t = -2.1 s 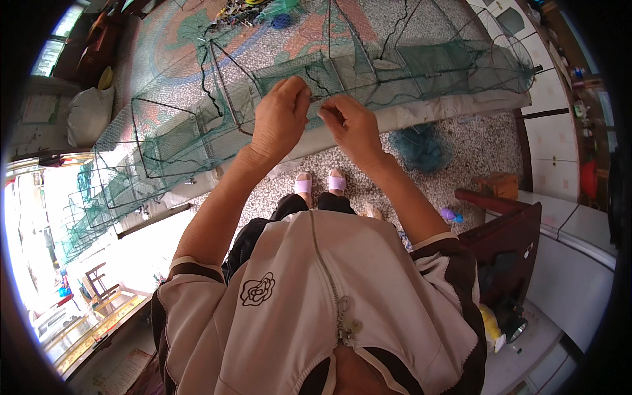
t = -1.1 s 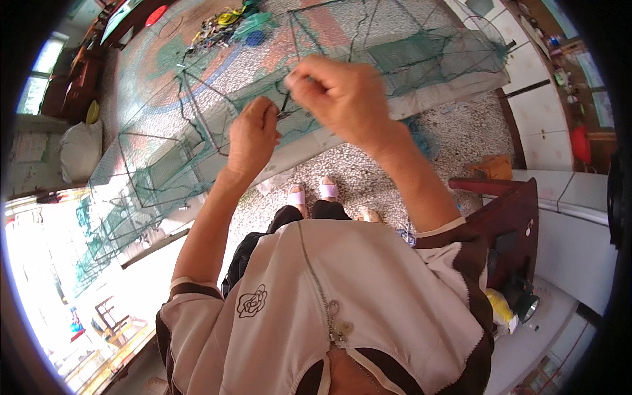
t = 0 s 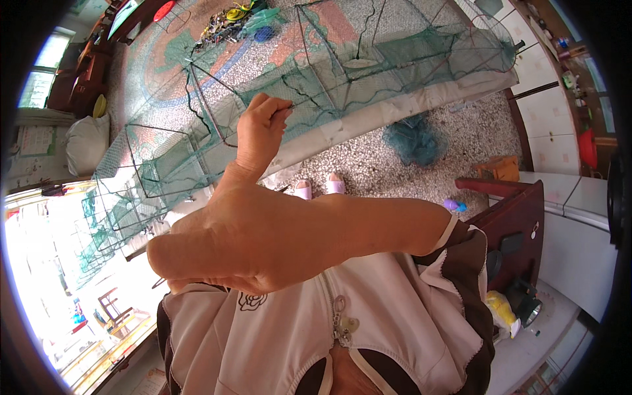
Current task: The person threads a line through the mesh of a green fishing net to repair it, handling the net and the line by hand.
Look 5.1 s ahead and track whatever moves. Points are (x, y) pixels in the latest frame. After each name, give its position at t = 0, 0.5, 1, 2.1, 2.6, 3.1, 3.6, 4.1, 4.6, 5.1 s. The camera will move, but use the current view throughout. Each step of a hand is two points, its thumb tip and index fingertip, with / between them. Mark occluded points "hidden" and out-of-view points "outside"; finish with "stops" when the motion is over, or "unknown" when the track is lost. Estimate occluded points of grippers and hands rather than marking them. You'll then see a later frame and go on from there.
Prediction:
thin dark netting needle with line: hidden hidden hidden (282, 103) (281, 129) (288, 104) (298, 68) (300, 45) (302, 16) hidden
left hand: (288, 111)/(289, 107) (290, 113)/(294, 98) (266, 118)/(273, 117) (266, 137)/(271, 138) (273, 147)/(275, 148) (277, 142)/(280, 139) (266, 125)/(270, 112) (272, 114)/(272, 106) (276, 116)/(277, 112) (300, 116)/(290, 100)
right hand: (194, 286)/(185, 271) outside (316, 26)/(299, 28) (283, 92)/(286, 89) (287, 122)/(280, 119) (278, 151)/(280, 145) (297, 72)/(297, 64) (300, 113)/(298, 99) outside (241, 32)/(235, 25)

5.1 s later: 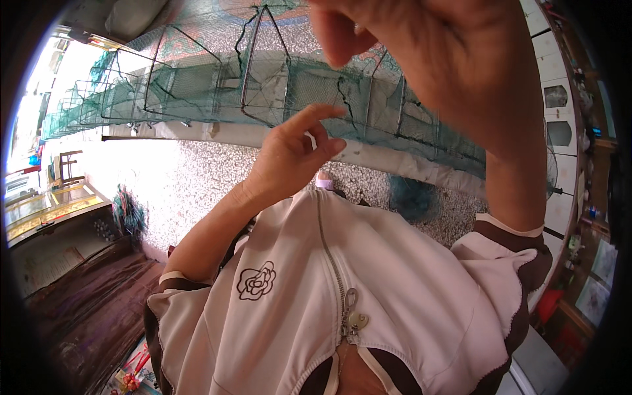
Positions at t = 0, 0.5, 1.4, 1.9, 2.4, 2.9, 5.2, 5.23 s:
thin dark netting needle with line: hidden hidden (312, 112) (265, 187) (400, 59) (360, 146) (465, 65) (477, 59)
left hand: (330, 136)/(331, 113) (292, 116)/(298, 122) (278, 133)/(281, 139) (278, 146)/(282, 142) (306, 114)/(306, 116) (291, 110)/(295, 114) (300, 106)/(303, 111) (300, 106)/(304, 111)
right hand: (332, 51)/(333, 29) outside/(412, 3) (315, 109)/(317, 107) (268, 167)/(268, 157) outside (376, 35)/(339, 51) unknown

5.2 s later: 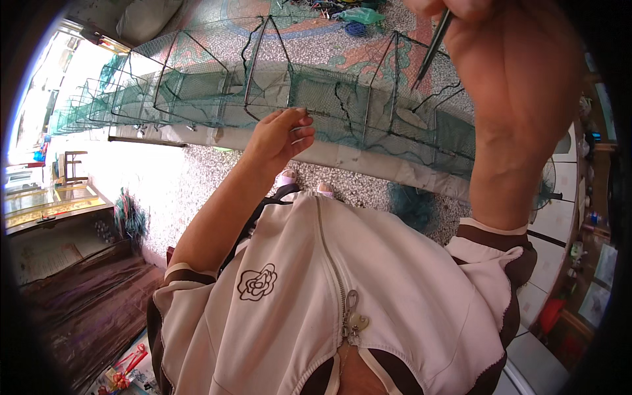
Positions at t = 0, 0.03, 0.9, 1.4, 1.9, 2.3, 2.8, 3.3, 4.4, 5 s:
thin dark netting needle with line: (433, 47) (444, 40) (418, 60) hidden hidden hidden hidden (351, 50) (373, 27) (406, 49)
left hand: (299, 108)/(303, 114) (300, 108)/(303, 114) (303, 107)/(304, 113) (303, 107)/(303, 114) (303, 104)/(299, 109) (306, 115)/(306, 113) (262, 108)/(265, 111) (284, 127)/(286, 132) (298, 115)/(301, 113) (305, 120)/(306, 118)

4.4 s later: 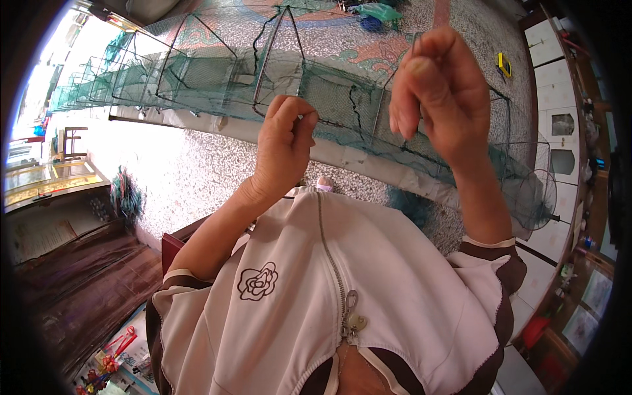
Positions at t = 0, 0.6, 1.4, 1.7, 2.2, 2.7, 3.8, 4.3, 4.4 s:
thin dark netting needle with line: (414, 45) (445, 78) (479, 123) (506, 147) (543, 188) (474, 41) (322, 107) (298, 135) (298, 137)
left hand: (310, 118)/(314, 117) (316, 124)/(319, 122) (312, 122)/(319, 113) (309, 114)/(315, 106) (310, 115)/(319, 107) (300, 119)/(305, 115) (281, 126)/(284, 129) (279, 140)/(280, 144) (280, 142)/(281, 145)
right hand: (415, 73)/(403, 66) (357, 196)/(361, 196) (478, 140)/(463, 134) (537, 160)/(513, 136) unknown

